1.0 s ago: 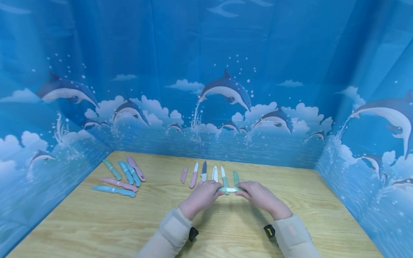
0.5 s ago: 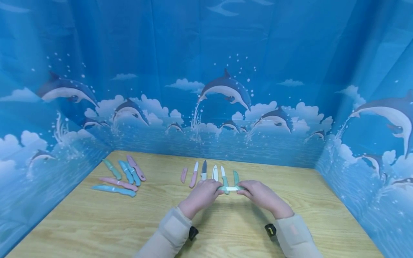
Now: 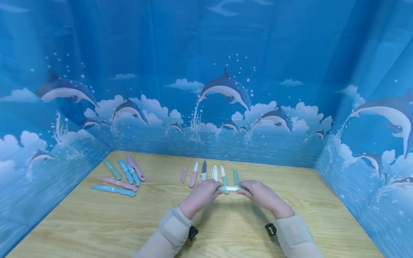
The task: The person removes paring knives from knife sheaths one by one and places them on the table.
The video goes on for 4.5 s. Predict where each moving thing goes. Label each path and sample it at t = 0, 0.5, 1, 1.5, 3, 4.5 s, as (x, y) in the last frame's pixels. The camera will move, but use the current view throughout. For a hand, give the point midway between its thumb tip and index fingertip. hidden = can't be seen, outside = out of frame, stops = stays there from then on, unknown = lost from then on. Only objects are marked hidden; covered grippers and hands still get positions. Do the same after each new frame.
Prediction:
green paring knife with white blade: (223, 188) (224, 188) (222, 188) (223, 188) (222, 187) (246, 176)
green knife sheath: (241, 188) (242, 188) (242, 188) (243, 188) (243, 187) (256, 186)
left hand: (223, 191) (223, 191) (222, 191) (222, 191) (221, 190) (246, 180)
right hand: (235, 192) (237, 192) (236, 192) (237, 192) (238, 192) (254, 187)

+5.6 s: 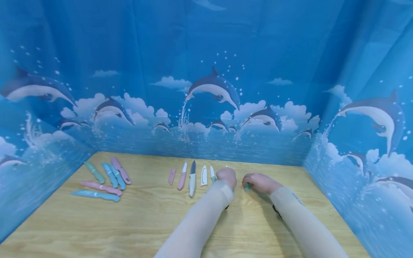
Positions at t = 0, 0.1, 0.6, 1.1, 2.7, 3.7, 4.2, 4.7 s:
pink knife with steel blade: (124, 174) (124, 174) (124, 174) (124, 174) hidden (147, 166) (187, 183) (198, 197)
pink perforated knife sheath: (116, 163) (116, 163) (116, 163) (116, 163) hidden (160, 155) (206, 175) (212, 193)
left hand: (229, 180) (229, 179) (209, 159) (151, 154) unknown
right hand: (247, 187) (247, 187) (246, 187) (245, 187) (244, 188) (240, 175) (224, 181) (213, 194)

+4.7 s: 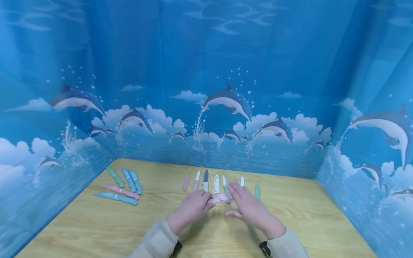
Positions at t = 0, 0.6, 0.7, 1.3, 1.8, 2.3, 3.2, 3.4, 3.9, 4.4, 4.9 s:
pink knife with steel blade: (211, 201) (217, 210) (217, 210) (219, 211) (219, 210) (220, 209) (219, 207) (219, 207) stops
pink perforated knife sheath: (225, 198) (228, 208) (228, 209) (228, 209) (229, 207) (231, 207) (233, 206) (233, 206) (236, 204) stops
left hand: (213, 204) (219, 212) (220, 213) (220, 214) (222, 213) (220, 212) (219, 211) (218, 211) stops
right hand: (226, 200) (223, 208) (224, 211) (223, 212) (225, 209) (226, 210) (228, 209) (228, 209) (230, 208) stops

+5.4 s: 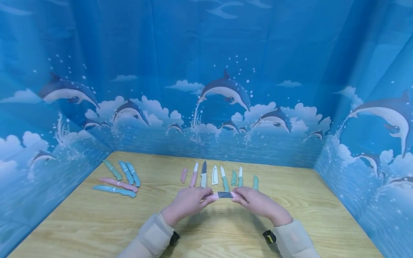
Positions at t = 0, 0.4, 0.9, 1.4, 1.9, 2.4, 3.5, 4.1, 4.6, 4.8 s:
pink knife with steel blade: (216, 196) (216, 195) (216, 195) (215, 194) (215, 194) (215, 194) (211, 190) (199, 177) (165, 191) (164, 199)
pink perforated knife sheath: (236, 195) (236, 194) (237, 195) (238, 194) (239, 194) (240, 194) (243, 192) (244, 188) (197, 200) (184, 215)
left hand: (213, 200) (213, 200) (213, 199) (212, 199) (212, 199) (212, 199) (208, 195) (196, 183) (163, 199) (159, 210)
right hand: (230, 199) (231, 198) (232, 198) (232, 197) (233, 197) (235, 197) (237, 195) (239, 191) (195, 202) (183, 215)

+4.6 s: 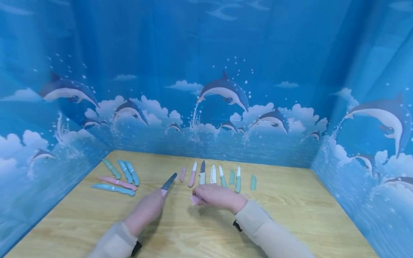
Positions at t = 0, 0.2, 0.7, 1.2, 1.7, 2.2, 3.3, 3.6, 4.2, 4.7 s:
pink knife with steel blade: (164, 190) (163, 197) (163, 202) (166, 208) (164, 201) stops
pink perforated knife sheath: (196, 199) (183, 213) (175, 218) (177, 218) (178, 218) (178, 218) (177, 218) (177, 218) (177, 218) (178, 213)
blue paring knife: (136, 178) (136, 178) (136, 178) (136, 178) (136, 178) hidden hidden hidden hidden (141, 163)
blue knife sheath: (130, 167) (130, 167) (130, 167) (130, 167) (130, 167) (132, 166) (137, 163) (139, 162) (144, 159) (147, 157)
pink sheathed knife: (117, 183) (117, 183) (117, 183) (117, 183) (117, 183) (117, 183) (117, 183) (114, 181) (111, 180) (109, 179)
blue sheathed knife: (113, 188) (113, 188) (113, 188) (113, 188) (113, 188) (113, 188) (113, 188) (110, 186) (107, 184) (105, 183)
left hand: (162, 198) (158, 209) (157, 217) (159, 216) (159, 208) (140, 171) (129, 182) unknown
right hand: (194, 201) (181, 214) (172, 219) (174, 218) (174, 218) (174, 218) (174, 218) (173, 218) (173, 218) (177, 207)

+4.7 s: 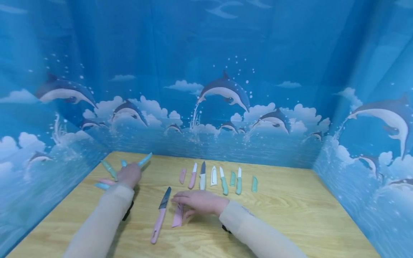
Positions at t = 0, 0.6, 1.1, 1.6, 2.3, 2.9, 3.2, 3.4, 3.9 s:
blue paring knife: (140, 165) (167, 171) (196, 191) (205, 198) (206, 201) stops
blue knife sheath: (146, 158) (181, 165) (207, 189) (214, 197) (214, 200) stops
pink sheathed knife: (107, 182) (116, 186) stops
blue sheathed knife: (103, 186) (113, 191) stops
left hand: (134, 172) (167, 177) (195, 194) (204, 202) (205, 204) stops
right hand: (177, 210) (202, 185) (210, 193) (211, 201) stops

